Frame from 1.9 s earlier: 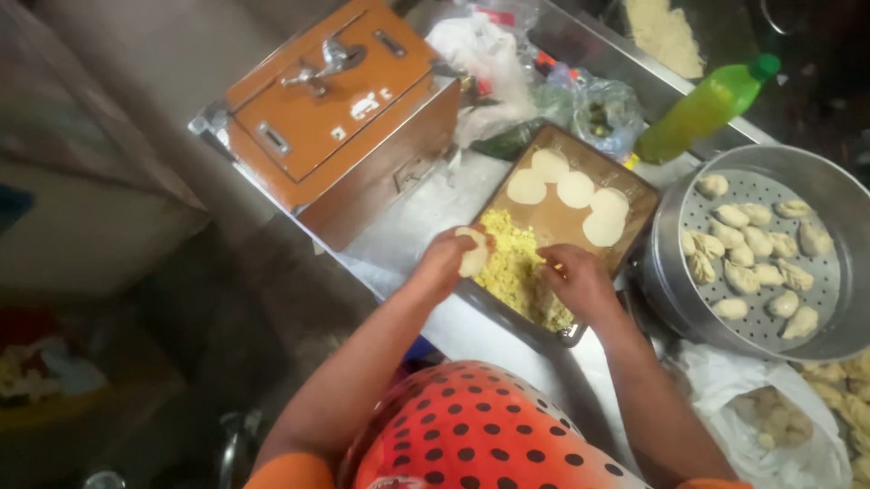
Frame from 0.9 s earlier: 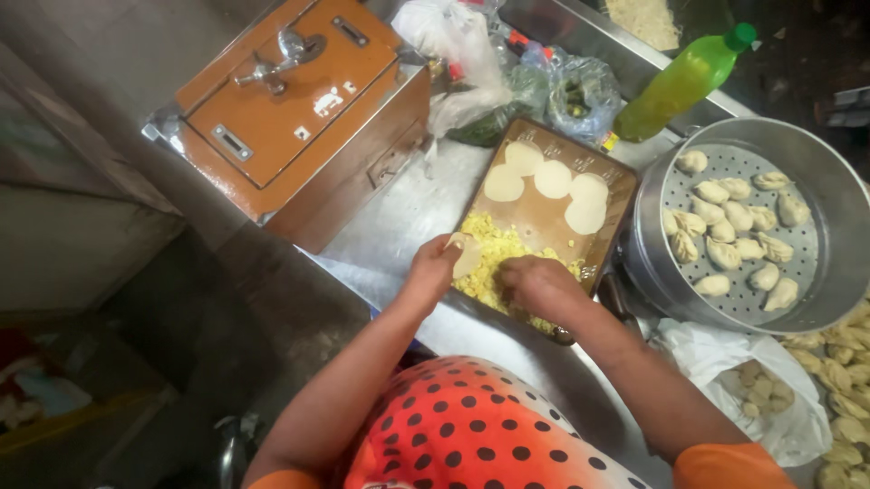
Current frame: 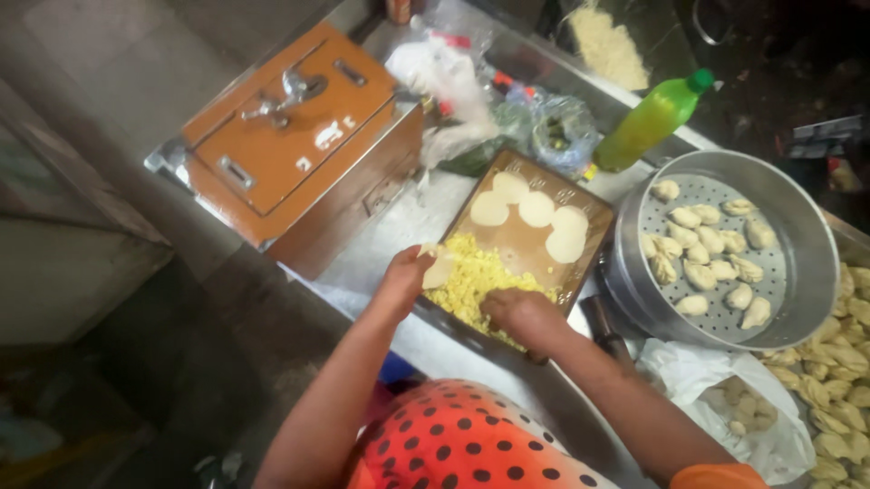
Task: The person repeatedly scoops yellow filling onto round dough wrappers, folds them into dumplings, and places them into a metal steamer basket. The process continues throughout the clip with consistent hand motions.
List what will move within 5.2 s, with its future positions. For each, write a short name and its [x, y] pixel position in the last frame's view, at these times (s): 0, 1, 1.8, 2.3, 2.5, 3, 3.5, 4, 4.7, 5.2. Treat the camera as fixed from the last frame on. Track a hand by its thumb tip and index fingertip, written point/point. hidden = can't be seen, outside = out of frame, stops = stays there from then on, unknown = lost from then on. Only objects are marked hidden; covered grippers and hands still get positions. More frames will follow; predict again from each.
round dough wrapper folded into a dumpling: [435, 266] [447, 276] [459, 277] [470, 299] [474, 298] [475, 299] [476, 289] [481, 285] [480, 293] [480, 297]
pinch of yellow filling: hidden hidden [496, 295] [474, 294] [478, 291] [478, 296] [476, 286] [481, 282] [483, 290] hidden
left hand: [434, 255]/[441, 255] [437, 262]/[447, 258] [439, 250]/[461, 251] [457, 264]/[474, 269] [459, 265]/[476, 269] [462, 268]/[477, 273] [465, 273]/[467, 268] [481, 280]/[486, 274] [483, 285]/[489, 283] [484, 289]/[489, 287]
right hand: [495, 320]/[485, 310] [489, 322]/[489, 316] [503, 303]/[497, 289] [485, 299]/[480, 285] [489, 299]/[486, 284] [491, 299]/[486, 292] [503, 295]/[501, 286] [503, 311]/[504, 292] [501, 308]/[502, 292] [504, 306]/[506, 300]

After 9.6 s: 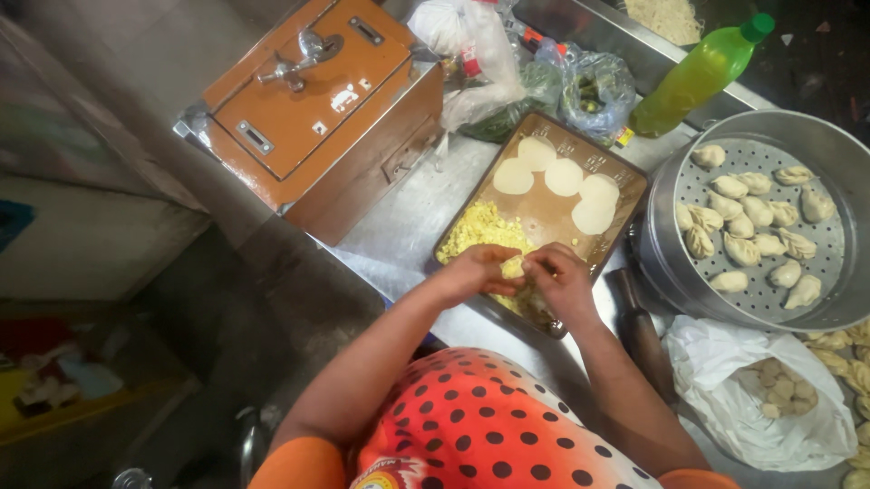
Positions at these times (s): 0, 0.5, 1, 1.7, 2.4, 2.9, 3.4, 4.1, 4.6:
round dough wrapper folded into a dumpling: [513, 268] [504, 269] [511, 272] [508, 264] [507, 264] [509, 273] [511, 280] [727, 263] [726, 253]
right hand: [527, 267]/[529, 264] [518, 277]/[518, 268] [519, 271]/[521, 267] [523, 270]/[522, 267] [520, 268]/[523, 266] [524, 272]/[520, 263] [518, 297]/[536, 261] [704, 234]/[729, 220] [593, 194]/[592, 186]

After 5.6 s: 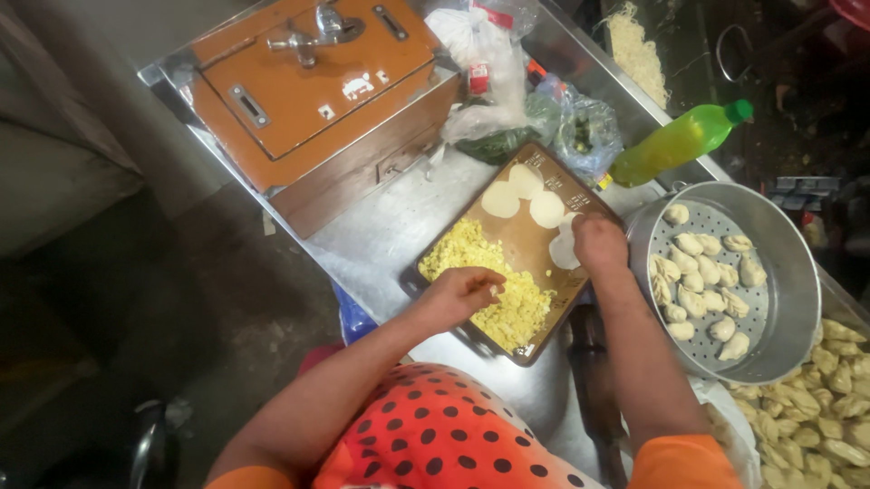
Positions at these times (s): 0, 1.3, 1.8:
flat round dough wrapper: [567, 249] [540, 257] [468, 248]
left hand: [496, 294]/[503, 283] [491, 265]/[503, 272] [470, 240]/[484, 240]
right hand: [583, 231]/[581, 231] [559, 256]/[558, 248] [498, 294]/[498, 284]

